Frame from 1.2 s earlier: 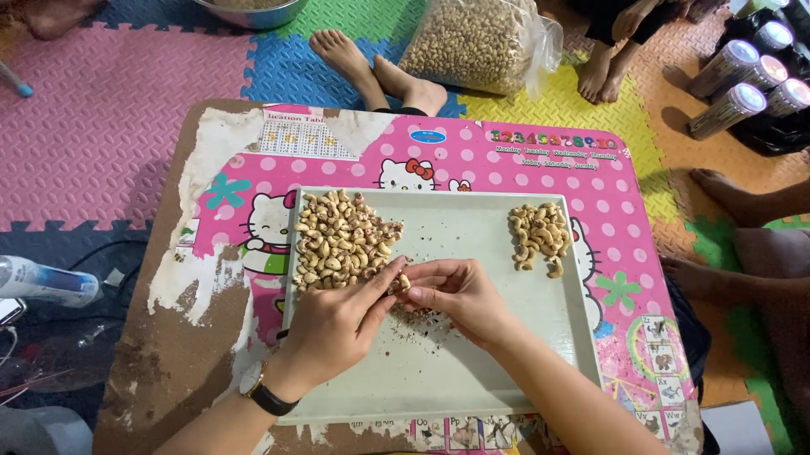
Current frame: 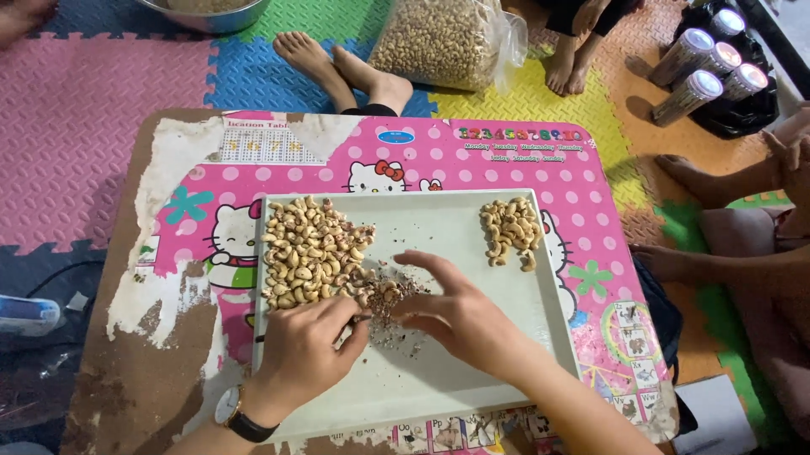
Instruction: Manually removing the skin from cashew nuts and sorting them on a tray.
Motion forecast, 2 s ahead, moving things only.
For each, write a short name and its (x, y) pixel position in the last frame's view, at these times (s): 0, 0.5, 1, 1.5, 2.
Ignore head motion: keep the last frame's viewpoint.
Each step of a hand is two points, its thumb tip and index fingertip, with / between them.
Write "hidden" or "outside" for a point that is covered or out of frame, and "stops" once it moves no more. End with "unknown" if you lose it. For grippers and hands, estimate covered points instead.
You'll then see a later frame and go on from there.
small dark peeling knife: (344, 330) (329, 334) (339, 341) (321, 334) hidden
cashew nut: hidden hidden hidden (340, 229) (380, 282)
left hand: (358, 318)/(354, 321) (368, 331)/(378, 317) (380, 339)/(375, 336) (370, 329)/(363, 322) (348, 313)/(358, 271)
right hand: (407, 325)/(394, 317) (519, 213)/(523, 207) (358, 233)/(347, 226) (348, 233)/(345, 222) (395, 284)/(374, 271)

